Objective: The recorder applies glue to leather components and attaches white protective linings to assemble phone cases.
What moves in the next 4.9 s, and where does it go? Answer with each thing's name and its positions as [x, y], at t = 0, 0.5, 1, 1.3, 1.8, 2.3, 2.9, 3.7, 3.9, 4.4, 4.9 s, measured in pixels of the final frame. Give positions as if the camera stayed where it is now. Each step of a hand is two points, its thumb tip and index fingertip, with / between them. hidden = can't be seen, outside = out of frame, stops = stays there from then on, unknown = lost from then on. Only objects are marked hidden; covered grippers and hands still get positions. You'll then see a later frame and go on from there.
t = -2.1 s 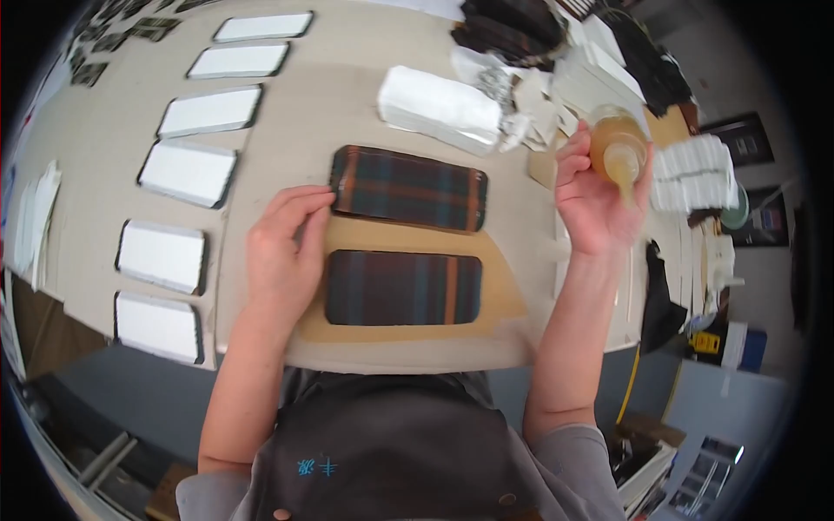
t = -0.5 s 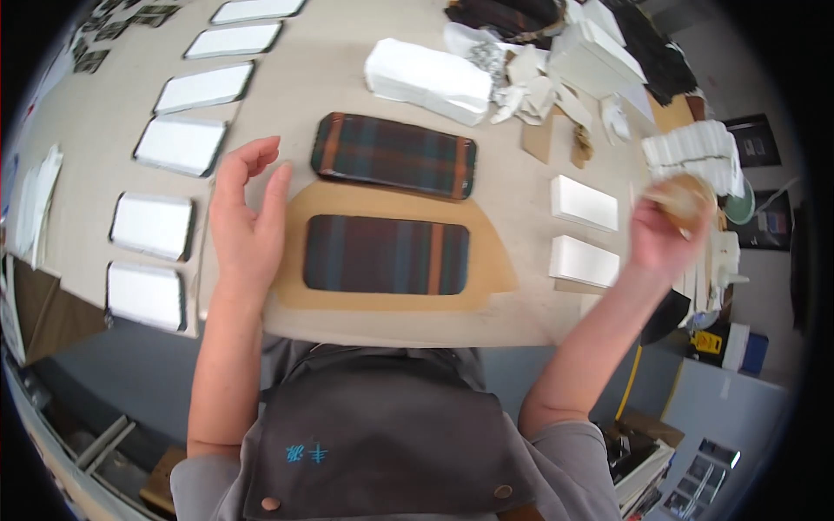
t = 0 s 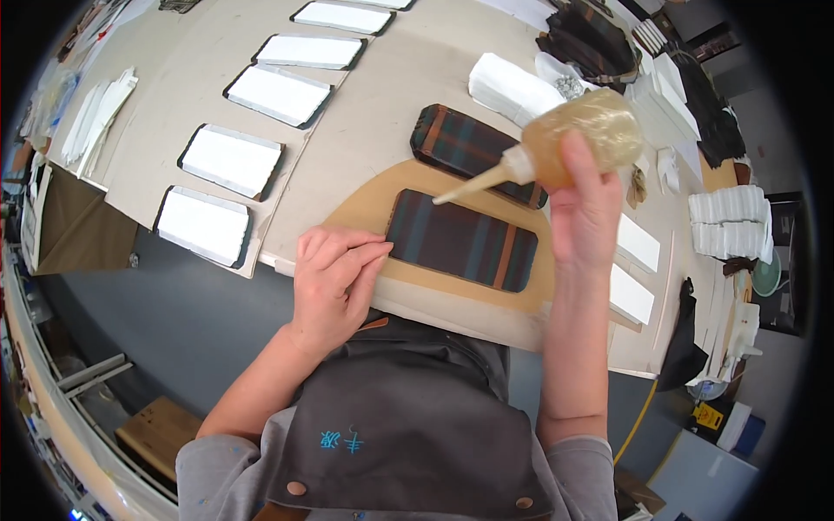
amber glue squeeze bottle: [573, 141] [527, 139] [504, 159] [574, 131] [517, 100] [591, 141] [623, 204] [600, 163] [495, 142] [532, 158] [540, 165]
right hand: [580, 139]/[577, 114] [514, 135]/[529, 117] [489, 167]/[500, 140] [600, 122]/[546, 101] [467, 117]/[510, 84] [554, 153]/[589, 122] [603, 208]/[622, 185] [591, 182]/[598, 141] [434, 188]/[479, 124] [483, 195]/[523, 136] [488, 205]/[522, 146]

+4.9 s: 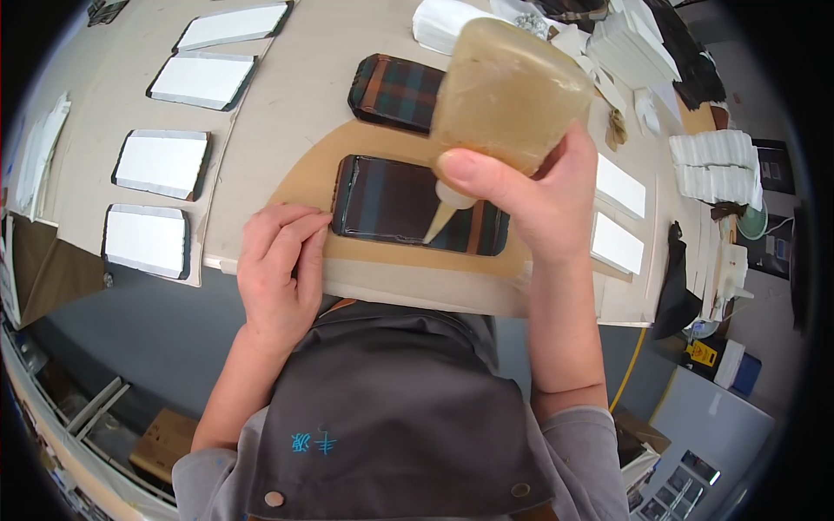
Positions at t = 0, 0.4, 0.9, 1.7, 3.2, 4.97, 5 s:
amber glue squeeze bottle: [506, 107] [589, 152] [720, 257] [666, 128] [706, 180] [697, 191] [699, 194]
left hand: [316, 228]/[321, 218] [315, 228]/[321, 216] [405, 228]/[399, 237] [608, 274]/[618, 217] [609, 252]/[615, 202] [592, 164]/[601, 166] [593, 166]/[604, 169]
right hand: [443, 162]/[481, 86] [545, 185]/[572, 124] [742, 268]/[729, 238] [660, 122]/[656, 113] [696, 171]/[704, 167] [683, 186]/[696, 178] [684, 189]/[697, 181]

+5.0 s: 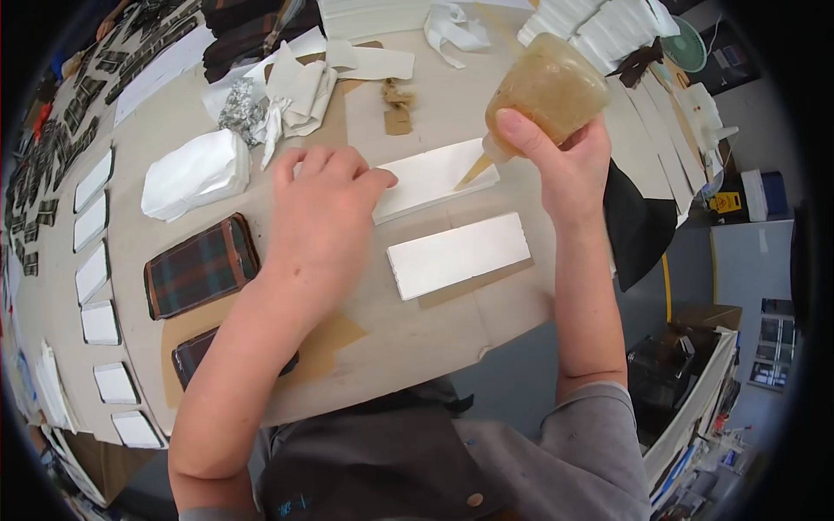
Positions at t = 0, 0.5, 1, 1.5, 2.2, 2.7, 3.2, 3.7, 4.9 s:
amber glue squeeze bottle: [545, 98] [662, 139] [493, 125] [483, 143] [504, 141] [583, 142] [616, 147] [618, 170] [606, 205]
left hand: [358, 199]/[380, 185] [424, 253]/[453, 219] [507, 336]/[496, 268] [511, 343]/[496, 270] [497, 339]/[487, 271] [495, 342]/[489, 271] [482, 336]/[483, 271] [473, 329]/[479, 269] [394, 242]/[450, 218]
right hand: [503, 115]/[537, 77] [649, 127]/[660, 116] [465, 145]/[476, 102] [460, 164]/[469, 120] [455, 174]/[495, 111] [546, 157]/[580, 117] [591, 153]/[616, 127] [602, 172]/[614, 151] [640, 216]/[604, 176]

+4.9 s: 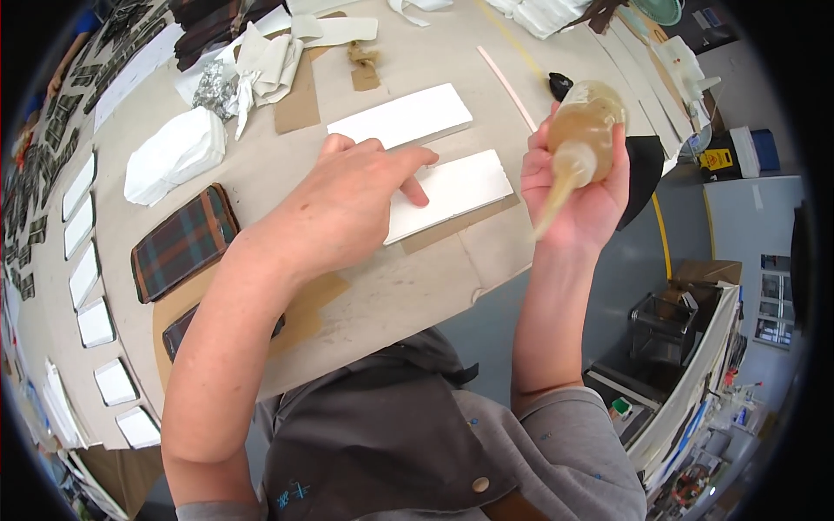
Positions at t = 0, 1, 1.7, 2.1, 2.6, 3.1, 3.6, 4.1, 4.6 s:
amber glue squeeze bottle: [584, 134] [717, 186] [566, 171] [562, 173] [556, 175] stops
white lining sheet: [172, 151] [172, 151] [181, 139] [205, 135] [81, 161] [131, 185] [180, 221] [194, 231] [200, 234]
left hand: [369, 189]/[424, 160] [382, 208]/[442, 174] [185, 147]/[178, 154] [185, 142]/[184, 145] [65, 178]/[71, 176] [110, 216]/[95, 207] [141, 268]/[146, 270] [151, 276]/[147, 279] [161, 278]/[152, 282]
right hand: [618, 137]/[576, 104] [723, 178]/[723, 166] [564, 180]/[581, 157] [327, 120]/[315, 85] [218, 117]/[218, 108] [93, 219]/[110, 203] [178, 219]/[176, 196] [199, 229]/[197, 184] [211, 230]/[201, 188]

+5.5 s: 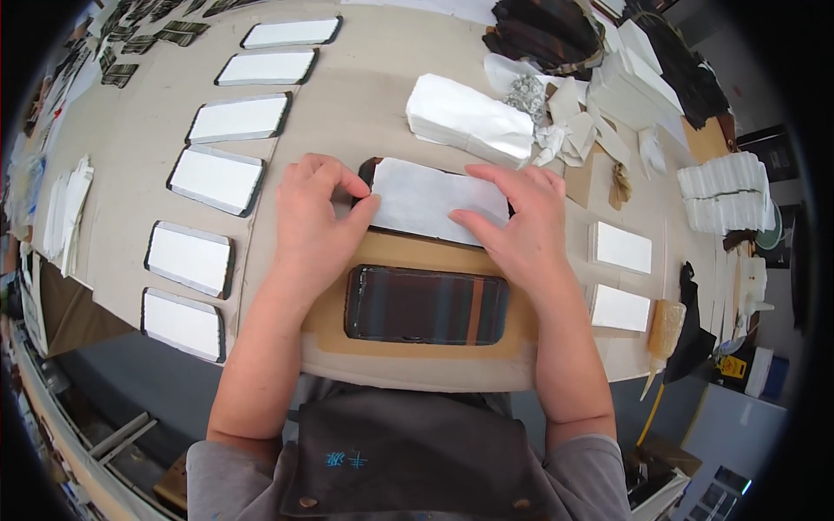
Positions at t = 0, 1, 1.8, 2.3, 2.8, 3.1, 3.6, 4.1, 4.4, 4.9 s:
white lining sheet: [438, 202] [440, 202] [434, 201] [437, 203] [444, 206] [433, 203] [425, 199] [431, 205] [417, 200] [435, 200]
left hand: [365, 201]/[358, 194] [381, 196]/[359, 137] [458, 222]/[482, 219] [456, 227]/[482, 213] [392, 216]/[405, 212] [390, 211]/[411, 197] [352, 192]/[349, 172] [357, 201]/[358, 181] [373, 203]/[394, 189] [389, 233]/[405, 214]
right hand: [464, 216]/[475, 176] [464, 216]/[481, 169] [512, 203]/[517, 189] [510, 207]/[515, 188] [494, 235]/[488, 227] [465, 220]/[458, 207] [406, 198]/[401, 181] [420, 211]/[413, 183] [439, 217]/[432, 205] [493, 225]/[491, 222]

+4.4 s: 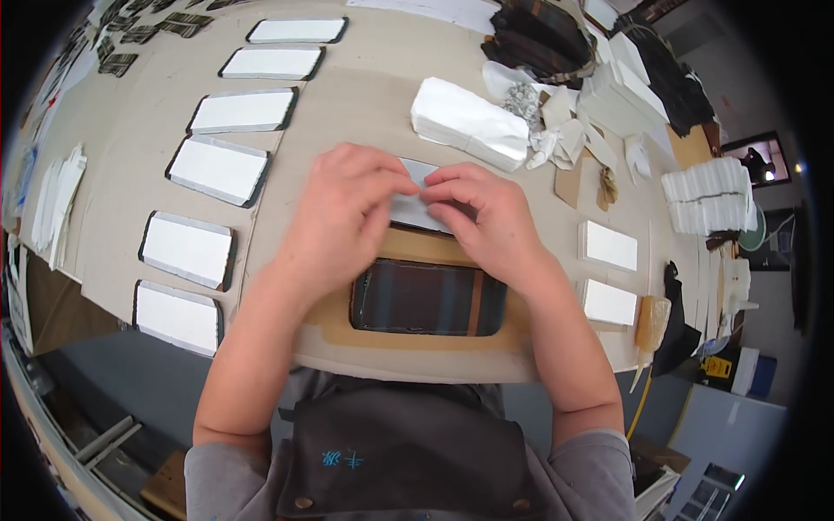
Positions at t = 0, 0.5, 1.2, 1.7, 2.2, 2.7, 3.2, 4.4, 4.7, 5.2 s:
white lining sheet: [420, 195] [435, 196] stops
white lining sheet: [470, 117] [470, 117] [486, 119] [474, 117] [476, 120] [466, 110] [287, 39] [440, 291] [429, 290] [423, 289]
left hand: [378, 196]/[400, 183] [392, 226]/[408, 208] [493, 148]/[494, 134] [483, 127]/[476, 127] [478, 116]/[468, 113] [460, 98]/[453, 105] [247, 56]/[259, 52] [374, 288]/[360, 292] [373, 281]/[355, 286] [362, 279]/[349, 274]
right hand: [440, 212]/[434, 200] [489, 222]/[488, 218] [530, 206]/[542, 166] [507, 149]/[518, 120] [508, 135]/[507, 123] [503, 111]/[506, 104] [516, 127]/[519, 116] [474, 303]/[488, 265] [464, 312]/[473, 271] [459, 312]/[465, 272]

